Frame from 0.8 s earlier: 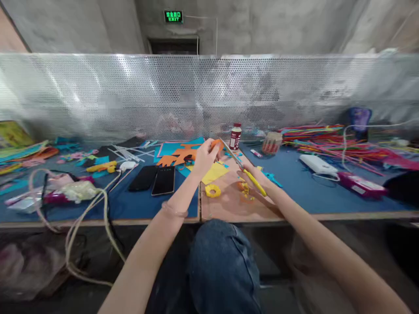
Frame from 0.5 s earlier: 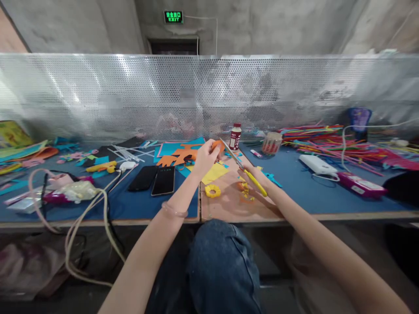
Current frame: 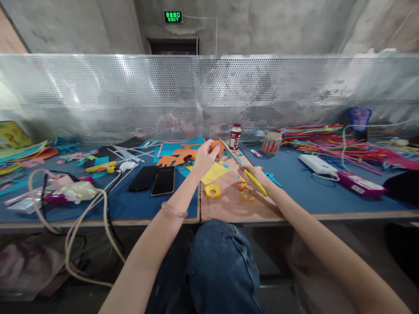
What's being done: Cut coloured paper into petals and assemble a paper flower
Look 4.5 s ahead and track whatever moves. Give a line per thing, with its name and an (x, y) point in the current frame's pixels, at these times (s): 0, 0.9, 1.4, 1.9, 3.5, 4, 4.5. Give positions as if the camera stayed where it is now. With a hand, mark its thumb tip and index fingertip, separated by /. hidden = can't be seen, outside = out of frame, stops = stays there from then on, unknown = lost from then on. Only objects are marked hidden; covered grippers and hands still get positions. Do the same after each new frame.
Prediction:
yellow-handled scissors: (244, 170) (244, 170) (244, 170) (244, 170) (211, 144) (209, 149) (211, 150)
orange paper circle: (218, 146) (215, 143) (214, 142) (213, 142) (214, 147) (212, 153) (214, 155)
left hand: (220, 145)/(219, 150) (219, 142)/(217, 148) (218, 142)/(216, 148) (217, 141)/(216, 146) (217, 147)/(213, 155) (215, 153)/(212, 159) (216, 154)/(211, 161)

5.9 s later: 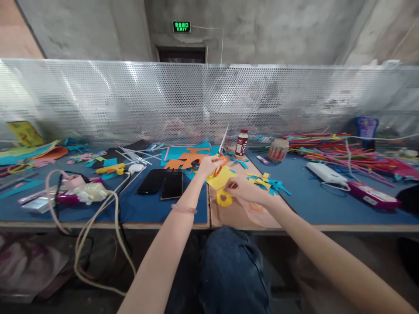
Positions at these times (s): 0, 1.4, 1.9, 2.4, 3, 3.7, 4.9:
orange paper circle: (224, 160) (223, 160) (224, 156) (224, 177) hidden hidden hidden
yellow paper flower ring: (224, 198) (223, 163) (224, 157) (224, 180) (232, 191) (237, 190) (222, 178)
left hand: (225, 160)/(221, 165) (221, 155)/(216, 163) (214, 146)/(220, 163) unknown
right hand: (227, 189)/(227, 190) (228, 159)/(228, 153) (232, 162)/(229, 155) (236, 187)/(228, 187) (233, 188)/(229, 185) (235, 185)/(228, 182) (233, 167)/(228, 165)

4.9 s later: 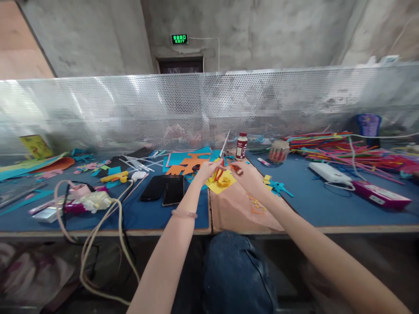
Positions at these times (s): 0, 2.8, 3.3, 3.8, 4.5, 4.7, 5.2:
yellow-handled scissors: hidden (245, 158) (237, 162) (234, 164) (229, 167) stops
orange paper circle: hidden (226, 149) (219, 149) (215, 147) stops
right hand: (233, 171)/(229, 169) (236, 161)/(239, 165) (230, 166)/(233, 170) unknown

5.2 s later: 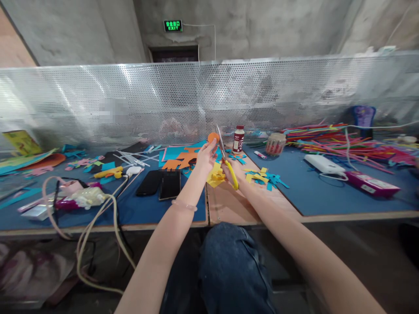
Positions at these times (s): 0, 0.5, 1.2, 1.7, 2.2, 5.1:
orange paper circle: (213, 138) (213, 138) (215, 138) (214, 138) (213, 138) (202, 134)
left hand: (216, 139)/(212, 144) (216, 139)/(211, 145) (218, 140)/(212, 146) (217, 140)/(211, 146) (218, 140)/(212, 145) (202, 132)/(202, 135)

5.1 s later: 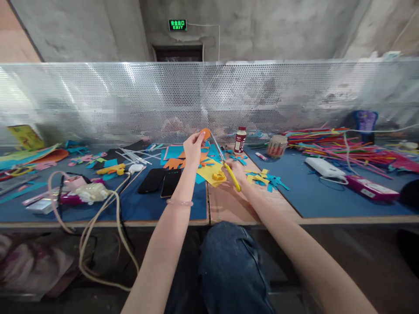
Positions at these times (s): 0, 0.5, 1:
yellow-handled scissors: hidden (241, 167) (264, 182)
orange paper circle: (206, 134) (218, 134) (240, 145)
left hand: (205, 132)/(205, 135) (219, 132)/(220, 136) (242, 142)/(241, 145)

